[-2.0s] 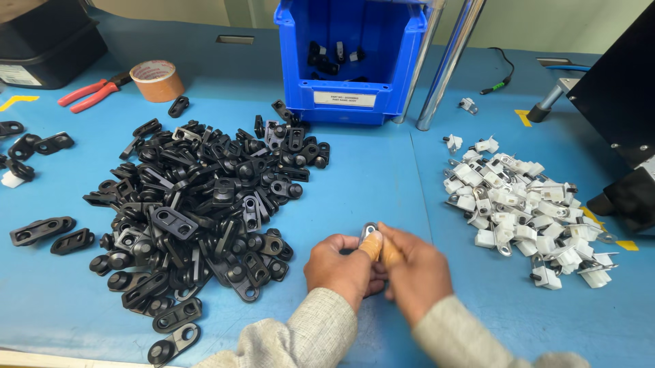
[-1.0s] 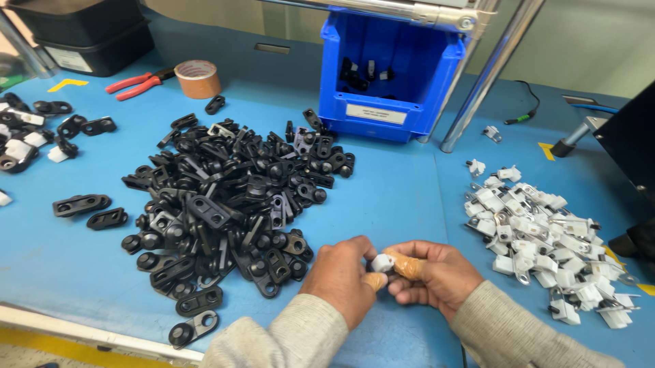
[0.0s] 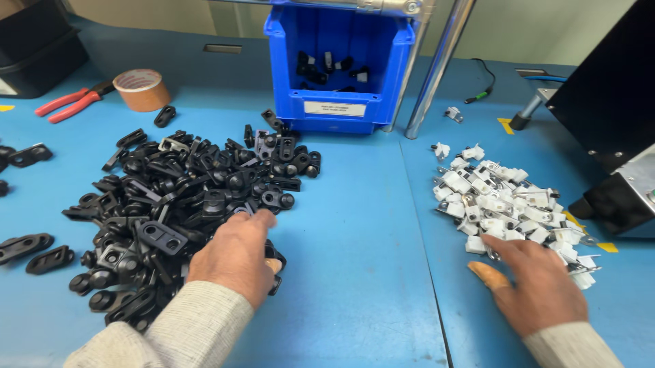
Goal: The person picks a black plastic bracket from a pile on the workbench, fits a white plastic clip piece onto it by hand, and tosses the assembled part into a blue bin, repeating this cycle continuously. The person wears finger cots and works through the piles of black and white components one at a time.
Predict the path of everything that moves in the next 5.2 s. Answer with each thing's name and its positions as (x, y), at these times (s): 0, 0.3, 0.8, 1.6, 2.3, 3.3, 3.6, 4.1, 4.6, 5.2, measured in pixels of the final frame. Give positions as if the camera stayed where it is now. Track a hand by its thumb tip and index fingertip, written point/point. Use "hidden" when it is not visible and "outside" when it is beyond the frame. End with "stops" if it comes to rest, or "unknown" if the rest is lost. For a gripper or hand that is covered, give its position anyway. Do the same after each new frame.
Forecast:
black plastic bracket: hidden (258, 242) (327, 274) (352, 261) (366, 283) (371, 283) (378, 289) (380, 288) (382, 292) (371, 297)
white clip with metal tab: (476, 245) (469, 251) (448, 255) (458, 263) (395, 252) (378, 273) (379, 271) (381, 267) (383, 271) (378, 276)
left hand: (273, 269)/(270, 229) (268, 254)/(265, 236) (340, 247)/(324, 247) (357, 282)/(350, 264) (360, 270)/(345, 273) (364, 267)/(364, 281) (361, 263)/(362, 275) (370, 275)/(359, 281) (371, 274)/(357, 283) (347, 283)/(346, 287)
right hand: (478, 271)/(487, 237) (479, 261)/(477, 246) (464, 269)/(469, 242) (451, 271)/(464, 257) (387, 262)/(398, 239) (399, 288)/(382, 260) (393, 283)/(380, 254) (378, 281)/(381, 253) (380, 281)/(383, 263) (383, 289)/(385, 258)

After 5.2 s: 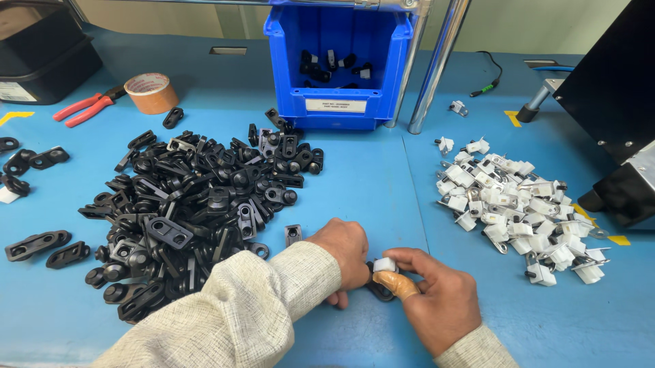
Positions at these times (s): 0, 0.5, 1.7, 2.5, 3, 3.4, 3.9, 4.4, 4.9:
black plastic bracket: (378, 285) (371, 291) (372, 279) (366, 257) (367, 256) (364, 254) (364, 248) (358, 251) (362, 253)
white clip with metal tab: (385, 266) (376, 278) (371, 258) (375, 252) (379, 250) (368, 254) (371, 248) (367, 249) (364, 250)
left hand: (354, 272)/(352, 276) (347, 266)/(352, 278) (357, 265)/(355, 273) (370, 272)/(370, 247) (380, 278)/(373, 236) (371, 270)/(366, 232) (370, 275)/(368, 237) (367, 273)/(366, 238) (371, 267)/(365, 237)
right hand: (389, 279)/(391, 249) (404, 291)/(373, 265) (375, 265)/(371, 238) (382, 262)/(378, 234) (383, 252)/(383, 248) (385, 249)/(381, 248) (375, 257)/(370, 229) (369, 256)/(375, 243) (382, 264)/(378, 258)

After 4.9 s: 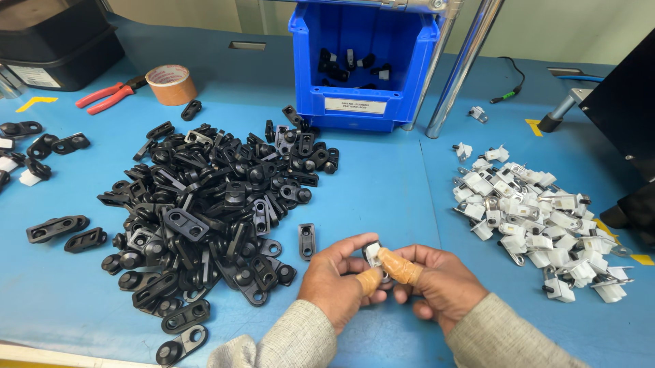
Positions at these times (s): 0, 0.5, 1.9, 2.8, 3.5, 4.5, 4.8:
black plastic bracket: (372, 258) (370, 263) (380, 239) (377, 236) (377, 262) (382, 257) (379, 255)
white clip with metal tab: (374, 255) (366, 263) (383, 242) (380, 236) (381, 263) (386, 259) (384, 255)
left hand: (380, 272)/(375, 241) (380, 279)/(375, 254) (376, 251)/(379, 251) (383, 251)/(383, 247) (388, 268)/(381, 265) (386, 266)/(381, 265) (391, 264)/(381, 265)
right hand: (392, 270)/(387, 264) (405, 278)/(390, 259) (424, 226)/(408, 239) (395, 243)/(389, 243) (392, 249)/(388, 251) (399, 240)/(397, 256) (400, 236)/(395, 243)

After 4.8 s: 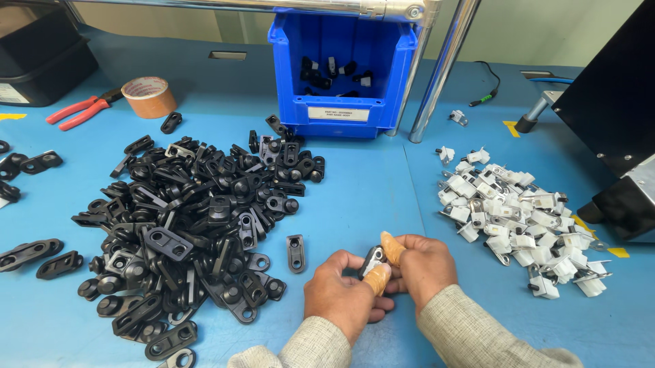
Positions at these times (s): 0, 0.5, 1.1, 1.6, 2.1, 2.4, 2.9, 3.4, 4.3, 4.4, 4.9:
black plastic bracket: (369, 262) (367, 254) (371, 251) (363, 260) (346, 71) hidden hidden hidden hidden hidden hidden
white clip with metal tab: (375, 262) (371, 255) (374, 251) (370, 255) (333, 67) hidden hidden hidden hidden hidden hidden
black plastic bracket: (296, 252) (296, 252) (296, 252) (296, 252) (297, 248) (297, 245) (321, 243) (358, 276) stops
white clip with metal tab: (542, 287) (542, 287) (542, 287) (542, 287) (542, 287) (542, 287) (540, 285) (507, 284) (400, 292) (409, 288) (406, 270)
left hand: (382, 270)/(372, 272) (382, 255)/(369, 264) (378, 255)/(370, 259) (364, 272)/(363, 258) (314, 257)/(308, 237) (296, 260)/(288, 227) (324, 253)/(316, 233) (356, 274)/(350, 264) (347, 279)/(344, 264) (346, 280)/(345, 264) (348, 278)/(342, 269)
right hand: (389, 241)/(384, 248) (395, 254)/(382, 249) (399, 267)/(394, 226) (391, 258)/(382, 243) (380, 144)/(379, 125) (446, 267)/(443, 253) (539, 299)/(561, 287) (500, 305)/(507, 269) (404, 314)/(396, 272) (419, 309)/(406, 272) (415, 285)/(412, 253)

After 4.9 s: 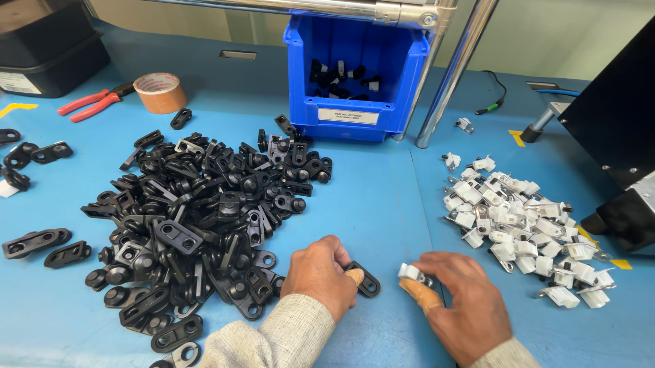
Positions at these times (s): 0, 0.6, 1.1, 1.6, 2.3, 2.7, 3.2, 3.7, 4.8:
black plastic bracket: (363, 279) (367, 278) (385, 281) (372, 276) (367, 262) (368, 259) (368, 259) (380, 272) (372, 261)
white clip with metal tab: (412, 273) (410, 271) (398, 262) (387, 272) (380, 258) (381, 253) (381, 252) (386, 249) (377, 257)
left hand: (352, 279)/(346, 270) (361, 273)/(347, 270) (365, 276)/(360, 272) (362, 268)/(364, 280) (381, 275)/(360, 283) (373, 276)/(363, 280) (375, 273)/(365, 279) (365, 254)/(366, 268) (384, 270)/(375, 238)
right hand: (418, 289)/(416, 257) (419, 285)/(406, 250) (396, 276)/(400, 250) (393, 284)/(387, 261) (378, 267)/(378, 253) (388, 262)/(373, 241) (385, 262)/(373, 240) (390, 263)/(379, 240) (390, 255)/(384, 259)

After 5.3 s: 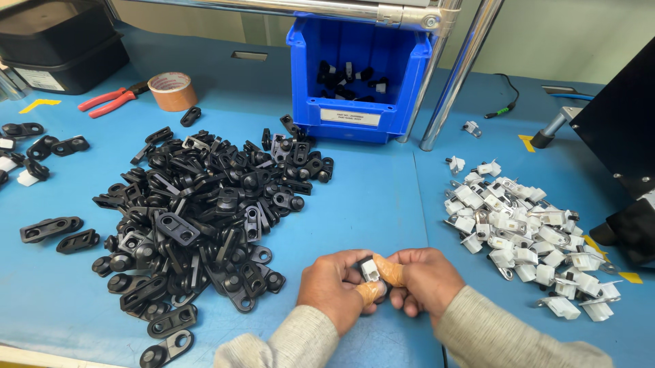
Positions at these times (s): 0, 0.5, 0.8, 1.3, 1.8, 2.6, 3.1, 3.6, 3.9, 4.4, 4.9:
black plastic bracket: (366, 272) (366, 268) (373, 280) (368, 270) (364, 274) (362, 281) (372, 256) (365, 255) (371, 253) (378, 261) (379, 265)
white clip with metal tab: (370, 270) (368, 270) (377, 282) (373, 274) (368, 274) (365, 286) (375, 256) (367, 254) (373, 253) (380, 261) (383, 265)
left hand: (381, 286)/(375, 254) (378, 288)/(373, 255) (382, 301)/(381, 261) (376, 294)/(370, 262) (376, 286)/(371, 266) (375, 298)/(369, 277) (369, 258)/(376, 266) (369, 260)/(370, 263) (372, 259)/(372, 266) (381, 272)/(377, 270) (389, 276)/(378, 274)
right hand: (391, 270)/(382, 272) (395, 293)/(383, 273) (393, 280)/(388, 286) (390, 301)/(384, 276) (400, 289)/(387, 280) (389, 279)/(382, 273) (393, 260)/(386, 267) (388, 262)/(376, 264) (395, 260)/(388, 259) (405, 258)/(389, 254) (395, 241)/(387, 250)

